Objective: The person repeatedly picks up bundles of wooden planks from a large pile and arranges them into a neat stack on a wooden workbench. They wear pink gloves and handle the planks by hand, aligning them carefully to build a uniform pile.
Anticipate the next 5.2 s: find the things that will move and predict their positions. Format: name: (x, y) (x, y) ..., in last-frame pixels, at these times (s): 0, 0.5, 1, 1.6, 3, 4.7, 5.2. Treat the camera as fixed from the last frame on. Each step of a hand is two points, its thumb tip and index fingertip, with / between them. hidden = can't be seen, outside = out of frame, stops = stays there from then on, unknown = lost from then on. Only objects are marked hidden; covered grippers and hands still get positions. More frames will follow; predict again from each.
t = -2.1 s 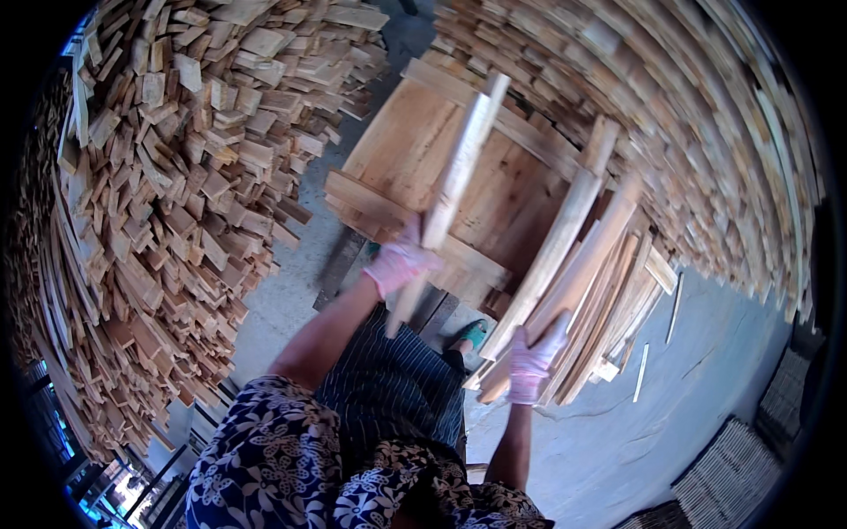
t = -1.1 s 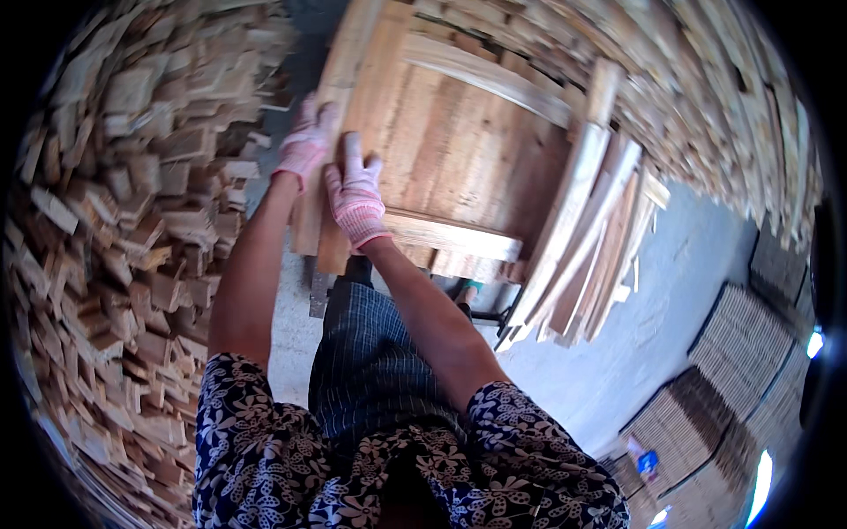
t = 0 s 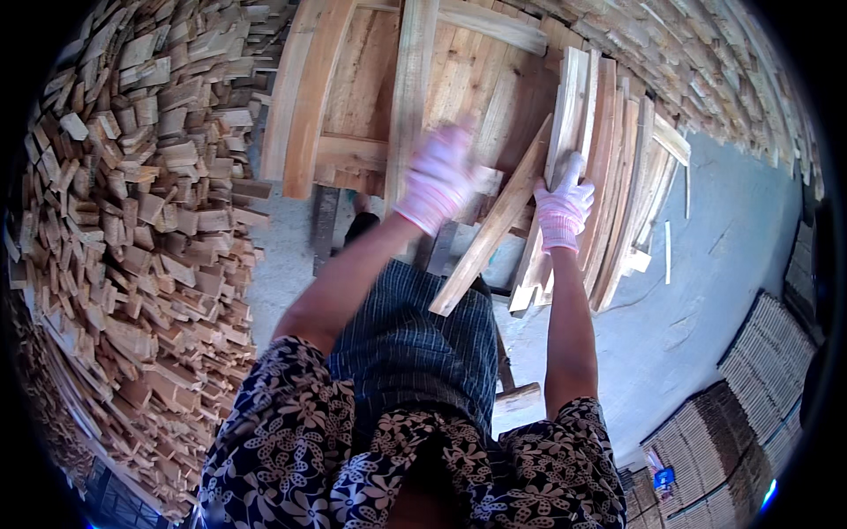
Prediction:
long pale wooden planks: (412, 99) (407, 111) (407, 111) (367, 99) (323, 97) (343, 90) (343, 90)
tan wooden planks: (495, 216) (475, 222) (381, 124) (428, 74) (362, 100) (385, 97) (385, 97)
bundle of pale planks: (560, 179) (559, 174) (530, 146) (531, 110) (482, 112) hidden hidden
bundle of reddish planks: hidden hidden hidden hidden (585, 157) (589, 175) (547, 167)
left hand: (478, 160)/(467, 117) (502, 189)/(487, 136) (407, 99)/(371, 50) (392, 51)/(385, 24) (368, 104)/(340, 70) (615, 204)/(581, 149) (548, 178)/(524, 121)
right hand: (541, 183)/(580, 159) (528, 186)/(568, 157) (512, 159)/(557, 119) (532, 121)/(550, 96) (471, 120)/(517, 95) (613, 197)/(643, 202) (605, 208)/(637, 195)

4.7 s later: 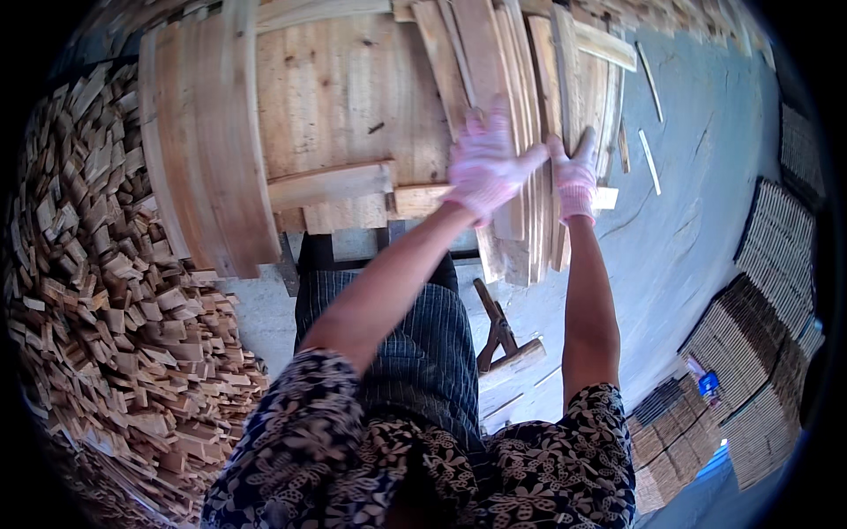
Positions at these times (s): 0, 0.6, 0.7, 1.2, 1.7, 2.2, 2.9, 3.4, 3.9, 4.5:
bundle of reddish planks: (492, 132) (440, 139) (338, 126) (314, 119) (302, 119) (275, 137) stops
knotty wooden plank: (569, 132) (575, 133) (583, 149) (576, 146) (373, 101) (303, 130) stops
bundle of narrow tan planks: hidden (479, 136) (479, 136) (479, 136) (479, 136) (479, 136) (469, 150) (364, 106) (375, 134) hidden
bundle of brown planks: hidden (525, 142) (525, 142) (525, 142) (525, 142) (525, 142) (522, 149) (510, 145) (469, 144) (358, 134)
left hand: (545, 151)/(484, 98) (452, 147)/(401, 93) (351, 122)/(303, 74) (345, 159)/(324, 125) (275, 145)/(240, 115) (185, 178)/(176, 172) (491, 128)/(428, 105) (381, 97)/(338, 74) (407, 114)/(360, 75) (169, 170)/(174, 168)
right hand: (549, 138)/(592, 131) (544, 152)/(581, 125) (570, 151)/(593, 132) (580, 153)/(595, 139) (395, 100)/(417, 82) (303, 125)/(355, 108) (496, 145)/(534, 110) (493, 151)/(531, 130) (459, 126)/(504, 110) (371, 124)/(407, 88)

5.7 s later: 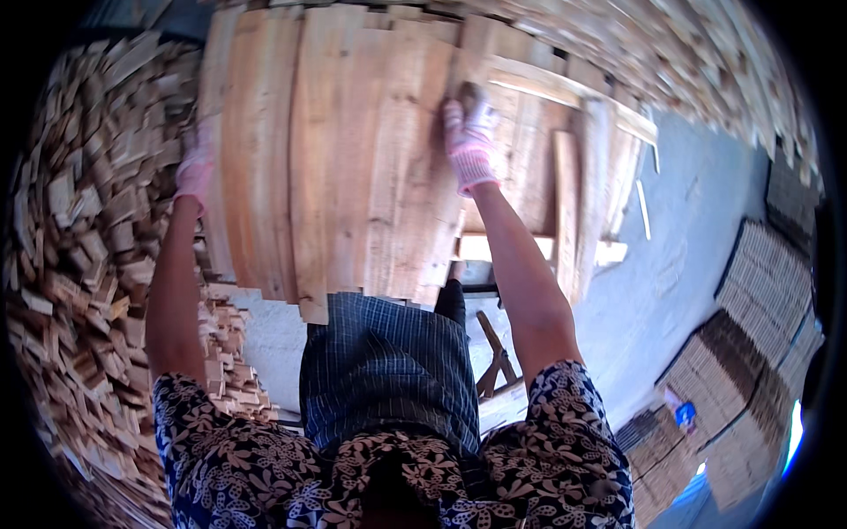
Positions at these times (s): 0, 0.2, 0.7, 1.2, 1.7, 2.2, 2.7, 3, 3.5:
bundle of brown planks: (454, 159) (473, 175) (473, 175) (473, 175) (473, 175) (473, 175) hidden hidden hidden
grey-faced wooden plank: (594, 198) (594, 198) (611, 228) (612, 206) (612, 206) (557, 172) (486, 204) hidden hidden
short narrow wooden plank: (565, 212) (565, 212) (565, 212) (559, 232) (496, 172) (479, 158) (479, 158) hidden hidden
left hand: (214, 145)/(209, 137) (266, 113)/(236, 90) (328, 139)/(298, 110) (340, 143)/(309, 115) (353, 142)/(324, 112) (334, 146)/(301, 120) (347, 153)/(305, 130) (245, 371)/(224, 348) (127, 493)/(132, 494)
right hand: (449, 105)/(473, 86) (545, 155)/(557, 135) (596, 211)/(613, 187) (540, 226)/(576, 196) (479, 139)/(510, 118) (538, 168)/(560, 145) (498, 142)/(507, 116) (279, 308)/(255, 289) (111, 453)/(96, 440)

